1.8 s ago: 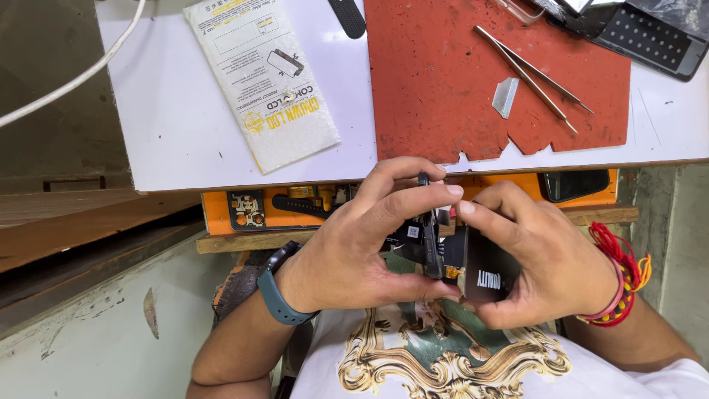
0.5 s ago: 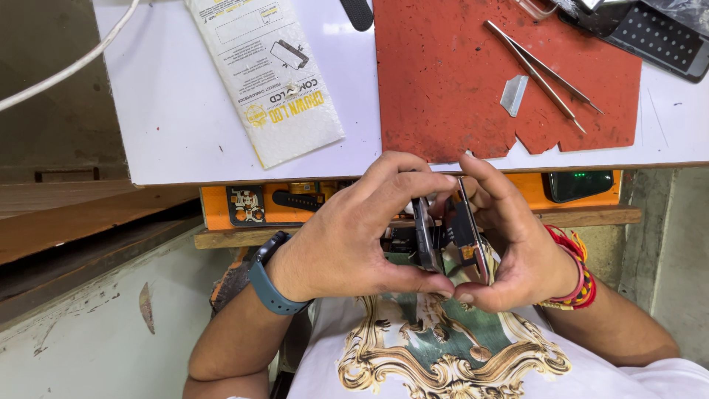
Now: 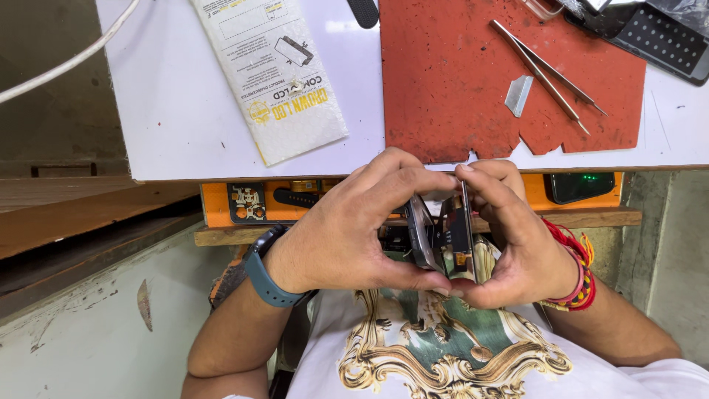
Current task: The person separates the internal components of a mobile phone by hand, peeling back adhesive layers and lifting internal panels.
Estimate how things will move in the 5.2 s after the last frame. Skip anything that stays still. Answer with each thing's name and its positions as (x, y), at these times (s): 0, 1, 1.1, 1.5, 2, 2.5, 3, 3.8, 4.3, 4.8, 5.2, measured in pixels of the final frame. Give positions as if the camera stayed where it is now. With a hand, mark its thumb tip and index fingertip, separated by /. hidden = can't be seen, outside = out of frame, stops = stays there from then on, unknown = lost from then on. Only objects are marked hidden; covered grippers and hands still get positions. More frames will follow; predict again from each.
black LCD screen with printed film: (465, 231) (472, 247) (472, 245) (470, 231) (463, 233) (467, 231) (466, 235) (469, 251) (471, 246) (472, 244) (476, 241)
left hand: (440, 297)/(450, 186) (442, 291)/(432, 199) (442, 292)/(434, 197) (443, 296)/(448, 175) (437, 289)/(449, 175) (444, 291)/(450, 179) (435, 294)/(434, 210) (437, 287)/(428, 204) (436, 288)/(425, 207) (440, 299)/(443, 156) (446, 300)/(446, 155)
right hand: (454, 287)/(463, 171) (460, 279)/(456, 199) (459, 279)/(455, 197) (458, 272)/(471, 183) (462, 293)/(470, 160) (471, 299)/(466, 149) (477, 301)/(471, 146) (459, 286)/(439, 212) (465, 278)/(433, 207) (469, 275)/(429, 201) (475, 274)/(435, 195)

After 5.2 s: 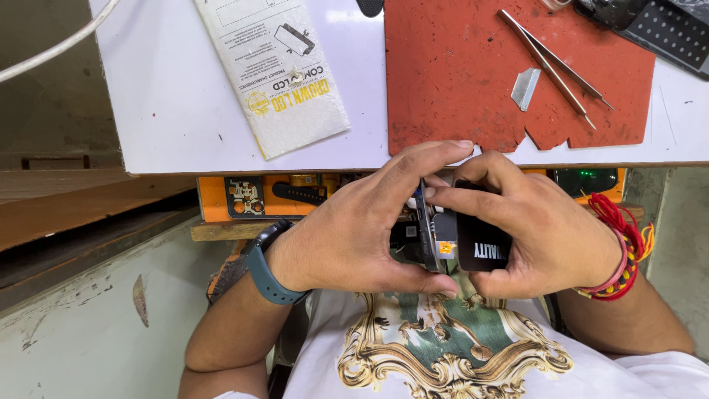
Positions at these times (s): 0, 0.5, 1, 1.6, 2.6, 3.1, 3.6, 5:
opened phone chassis with green circuit board: (424, 227) (427, 226) (425, 226) (426, 225) (425, 222) (424, 222) (424, 223) (414, 203)
black LCD screen with printed film: (479, 238) (472, 227) (464, 231) (454, 217) (440, 229) (438, 228) (438, 229) (416, 185)
left hand: (450, 298)/(451, 151) (447, 296)/(450, 149) (448, 298)/(450, 143) (446, 301)/(442, 133) (448, 293)/(441, 131) (444, 289)/(439, 134) (443, 286)/(442, 138) (330, 152)/(343, 130)
right hand: (477, 271)/(437, 191) (457, 269)/(459, 175) (453, 272)/(449, 178) (442, 287)/(463, 156) (431, 277)/(440, 203) (439, 270)/(436, 202) (437, 273)/(430, 208) (481, 234)/(519, 195)

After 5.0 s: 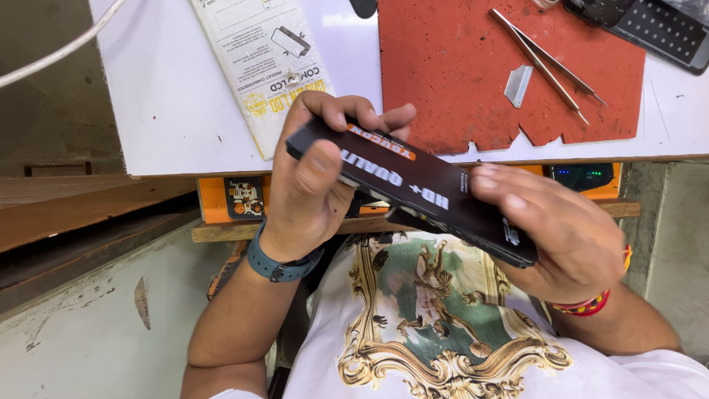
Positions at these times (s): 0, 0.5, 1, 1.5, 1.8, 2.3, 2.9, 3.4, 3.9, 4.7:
opened phone chassis with green circuit board: (408, 199) (404, 195) (473, 138) (471, 153) (468, 154) (482, 169) (476, 173) (478, 162) (484, 163) (455, 195)
left hand: (324, 149)/(338, 130) (312, 146)/(339, 125) (373, 137)/(380, 125) (387, 157)/(384, 124) (395, 160)/(397, 135) (425, 200)/(437, 159) (435, 205)/(452, 175) (434, 204)/(451, 171) (456, 230)/(456, 180) (454, 226)/(466, 158)
right hand: (476, 231)/(510, 191) (503, 218)/(523, 204) (569, 168)/(573, 148) (567, 189)/(571, 178) (556, 188)/(561, 170) (575, 132)/(572, 106) (541, 185)/(499, 151) (531, 148)/(563, 139) (528, 148)/(551, 118) (481, 197)/(504, 175)

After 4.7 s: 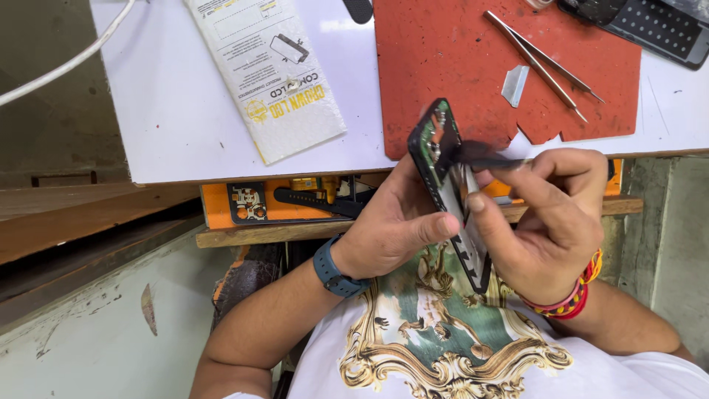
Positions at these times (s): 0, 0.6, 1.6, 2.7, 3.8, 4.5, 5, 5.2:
opened phone chassis with green circuit board: (452, 194) (479, 242) (457, 206) (457, 210) stops
left hand: (451, 225)/(463, 157) (454, 253)/(499, 194) (458, 234)/(461, 160) (465, 244)/(455, 146) (469, 255)/(456, 160) stops
right hand: (479, 196)/(502, 173) (515, 165)/(527, 149) (462, 208)/(486, 173) (470, 207)/(468, 189) (472, 214)/(471, 198) (471, 209)/(474, 193) stops

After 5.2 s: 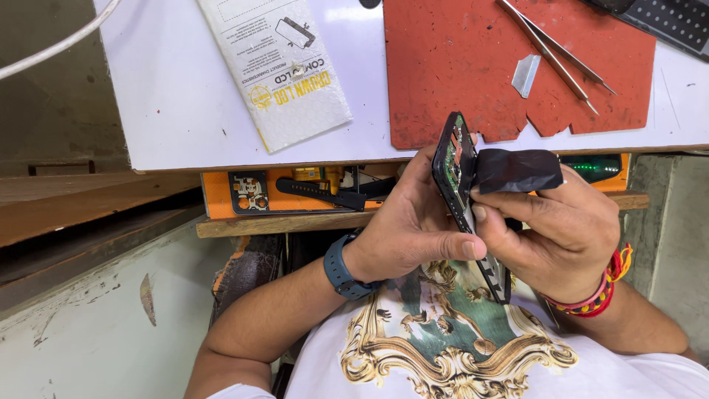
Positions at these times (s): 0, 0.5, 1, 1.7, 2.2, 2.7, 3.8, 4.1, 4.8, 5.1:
opened phone chassis with green circuit board: (469, 206) (469, 206) (469, 207) (469, 207) (470, 210) (462, 206) (407, 152) (406, 153) (400, 160) (400, 150)
left hand: (475, 248)/(466, 153) (475, 246)/(468, 152) (474, 247)/(469, 147) (476, 247)/(471, 145) (465, 244)/(473, 154) (427, 196)/(477, 159) (360, 132)/(405, 109) (362, 132)/(403, 111) (406, 162)/(416, 100) (415, 160)/(417, 105)
right hand: (483, 203)/(483, 185) (486, 200)/(488, 188) (483, 200)/(486, 187) (486, 200)/(487, 185) (499, 200)/(499, 178) (507, 185)/(511, 162) (468, 235)/(496, 184) (479, 222)/(485, 193) (462, 233)/(466, 215) (454, 228)/(454, 221)

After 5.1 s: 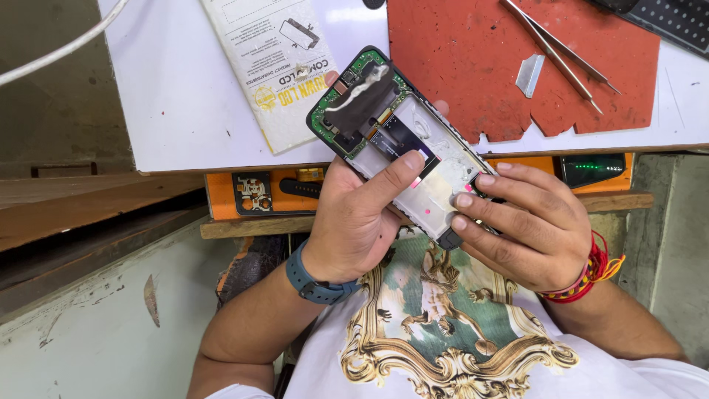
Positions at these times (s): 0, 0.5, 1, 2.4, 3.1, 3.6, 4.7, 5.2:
opened phone chassis with green circuit board: (401, 150) (404, 146) (441, 148) (450, 193) (456, 188) (448, 191) (452, 196) (444, 172)
left hand: (415, 159)/(418, 105) (403, 149)/(405, 111) (399, 158)/(394, 120) (420, 173)/(469, 146) (436, 182)/(477, 148) (414, 166)/(472, 160) (441, 168)/(481, 185) (426, 178)/(452, 132)
right hand: (455, 227)/(455, 220) (490, 213)/(483, 207) (525, 175)/(521, 151) (448, 226)/(451, 211) (442, 229)/(454, 214) (468, 269)/(480, 260) (470, 228)/(482, 217) (445, 239)/(462, 207)

